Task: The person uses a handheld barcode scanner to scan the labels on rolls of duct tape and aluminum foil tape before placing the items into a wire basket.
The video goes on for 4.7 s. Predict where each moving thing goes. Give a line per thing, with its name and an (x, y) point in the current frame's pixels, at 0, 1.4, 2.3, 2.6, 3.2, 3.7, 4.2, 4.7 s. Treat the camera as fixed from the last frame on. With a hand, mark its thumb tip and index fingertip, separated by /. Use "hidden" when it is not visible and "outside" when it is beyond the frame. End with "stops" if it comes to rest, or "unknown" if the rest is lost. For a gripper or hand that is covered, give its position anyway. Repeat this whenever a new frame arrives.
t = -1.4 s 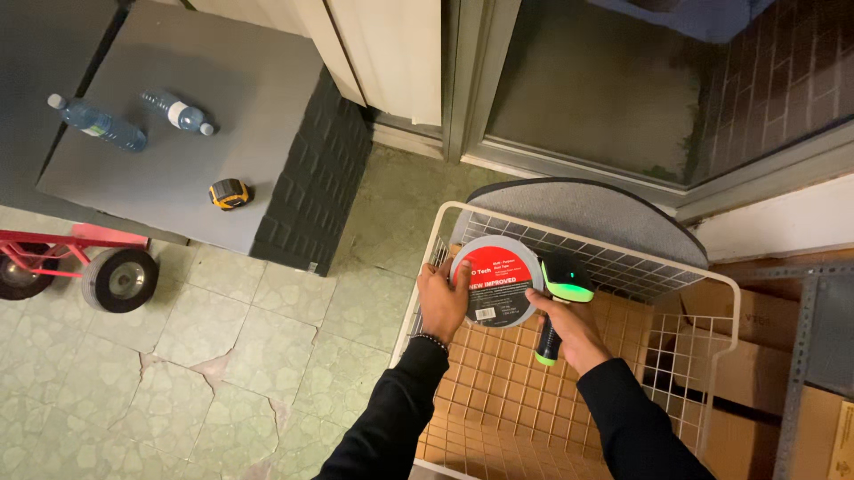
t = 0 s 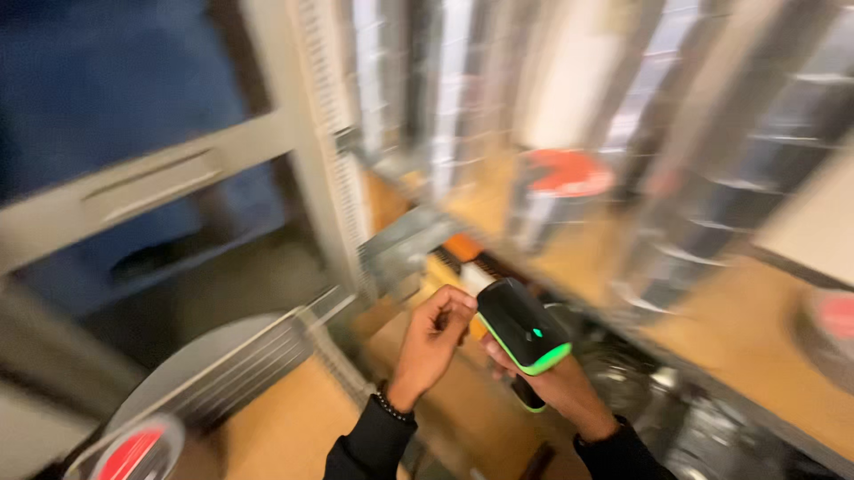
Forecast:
black and green barcode scanner: (522, 331) outside (513, 307) (415, 347) (369, 354) (288, 345) (196, 396) (203, 408)
gray duct tape roll with red and black label: hidden outside (389, 321) (328, 335) (294, 352) (198, 394) (92, 445) (81, 453)
left hand: (468, 302)/(475, 312) outside (352, 289)/(344, 296) (300, 299)/(296, 315) (276, 314)/(270, 333) (188, 369)/(190, 387) (97, 455)/(113, 460) (78, 471)/(101, 477)
right hand: (492, 348)/(489, 342) outside (489, 341)/(479, 297) (402, 397)/(433, 389) (368, 398)/(394, 391) (269, 378)/(291, 365) (164, 432)/(190, 421) (173, 447)/(207, 414)

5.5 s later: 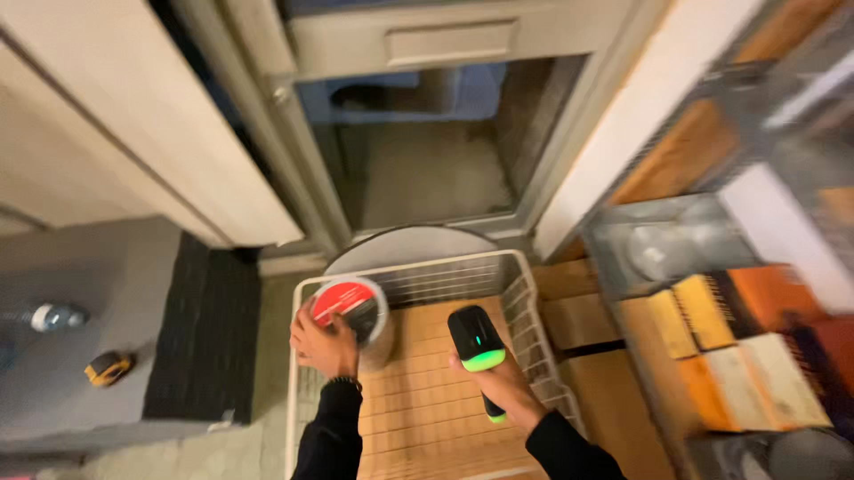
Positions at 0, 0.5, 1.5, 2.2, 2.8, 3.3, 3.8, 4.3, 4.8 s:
black and green barcode scanner: (476, 343) outside hidden hidden outside outside outside (733, 466) (638, 387)
foil tape roll with orange-rimmed black label: hidden hidden hidden hidden outside (814, 394) (568, 353) (537, 350) (521, 358)
left hand: (333, 319)/(313, 301) outside unknown
right hand: (452, 362)/(453, 353) outside unknown

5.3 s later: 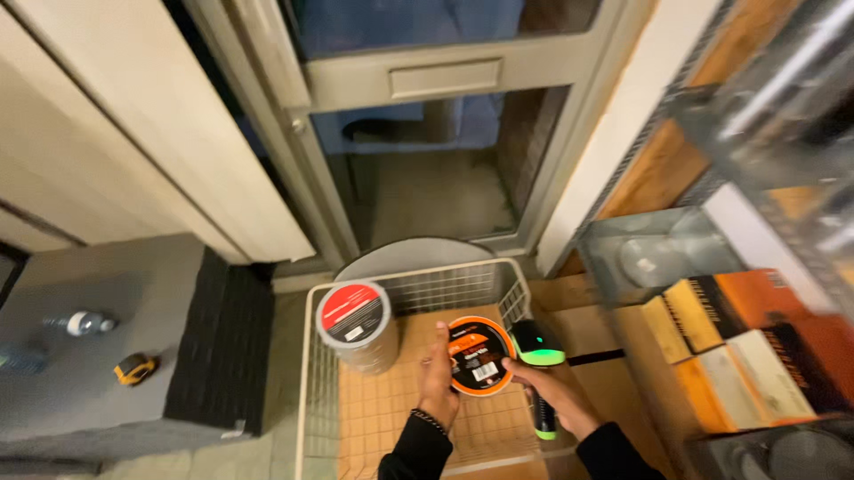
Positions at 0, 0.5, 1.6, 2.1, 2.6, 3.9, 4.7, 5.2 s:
black and green barcode scanner: (538, 352) (491, 349) (465, 341) (470, 328) (550, 346) outside outside outside
foil tape roll with orange-rimmed black label: (476, 356) (443, 341) (423, 329) stops
left hand: (442, 322)/(459, 334) (425, 342)/(414, 349) (429, 340)/(404, 328) (431, 358)/(411, 350) (508, 340)/(515, 332) outside outside (835, 209)/(811, 216)
right hand: (502, 363)/(515, 372) (462, 352)/(467, 354) (440, 358)/(465, 355) (449, 335)/(460, 347) (524, 350)/(525, 358) outside outside outside

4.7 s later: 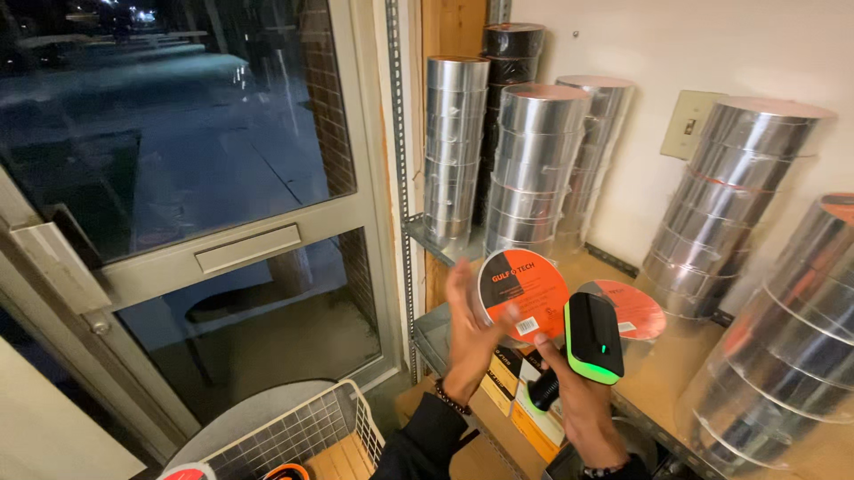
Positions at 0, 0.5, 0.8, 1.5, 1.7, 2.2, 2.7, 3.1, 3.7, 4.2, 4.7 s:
black and green barcode scanner: (591, 340) (549, 336) (539, 367) (525, 373) (522, 371) (447, 357) (323, 421) (243, 462) (242, 472) (299, 408) (510, 392)
foil tape roll with orange label: (523, 296) (465, 307) (429, 313) (428, 325) (421, 327) (371, 363) (245, 446) outside outside outside outside
left hand: (516, 309)/(465, 259) (428, 278)/(439, 283) (395, 291)/(406, 292) (396, 303)/(405, 306) (389, 306)/(397, 312) (336, 339)/(343, 347) (205, 435)/(213, 445) outside outside (232, 430)/(239, 419) (455, 375)/(462, 381)
right hand: (540, 338)/(587, 300) (498, 352)/(511, 343) (525, 408)/(534, 411) (520, 419)/(536, 426) (512, 408)/(533, 420) (417, 381)/(434, 355) (297, 453)/(317, 442) outside/(239, 474) outside (275, 432)/(297, 431) (478, 408)/(479, 403)

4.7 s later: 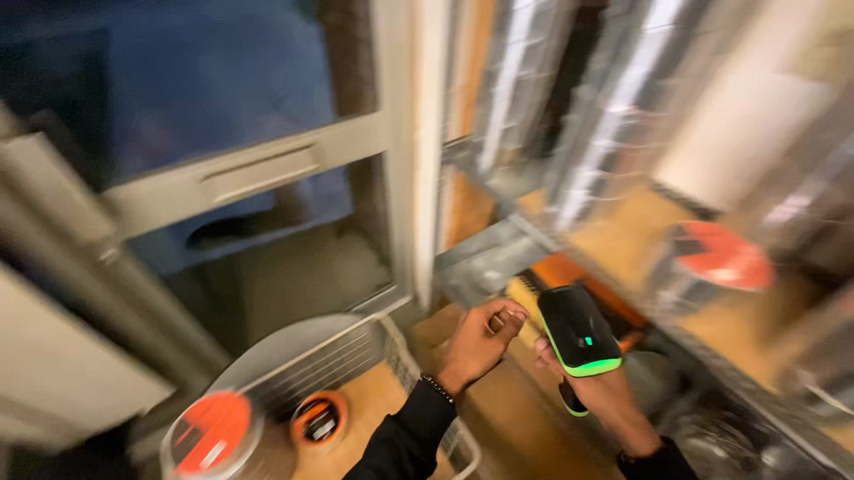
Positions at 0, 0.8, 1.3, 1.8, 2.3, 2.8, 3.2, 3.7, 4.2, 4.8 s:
black and green barcode scanner: (578, 333) (851, 379) (768, 334) (701, 317) (734, 311) (737, 339) (700, 301) (537, 304) (366, 350) (270, 380)
foil tape roll with orange label: (718, 259) (731, 260) (681, 275) (630, 270) (596, 254) (597, 251) (581, 259) (469, 299) (294, 367) (209, 410)
left hand: (520, 315)/(527, 321) (746, 308)/(709, 250) (693, 336)/(662, 270) (618, 235)/(612, 246) (557, 221)/(559, 227) (559, 218)/(559, 223) (537, 227)/(541, 235) (432, 270)/(440, 278) (234, 348)/(250, 350) (157, 413)/(172, 405)
right hand: (541, 348)/(541, 342) (777, 374)/(774, 380) (704, 317)/(724, 315) (646, 310)/(655, 309) (695, 341)/(693, 274) (708, 382)/(686, 373) (656, 330)/(664, 278) (495, 336)/(518, 327) (340, 402)/(356, 373) (256, 431)/(258, 403)

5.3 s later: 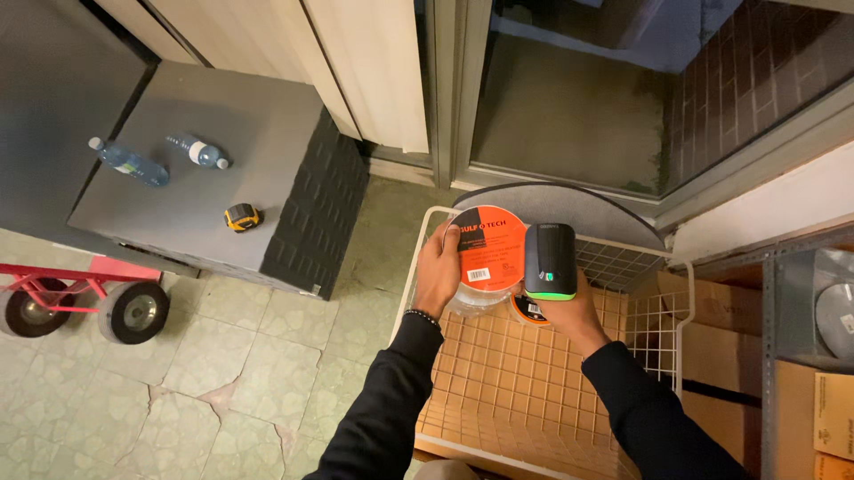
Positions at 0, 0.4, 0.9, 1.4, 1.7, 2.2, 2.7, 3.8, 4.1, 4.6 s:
black and green barcode scanner: (550, 263) (600, 264) outside outside outside outside outside outside outside outside
left hand: (455, 224)/(462, 215) (504, 236)/(503, 204) outside outside outside unknown
right hand: (512, 290)/(521, 272) (542, 277)/(558, 257) (833, 457)/outside outside outside outside outside outside outside outside

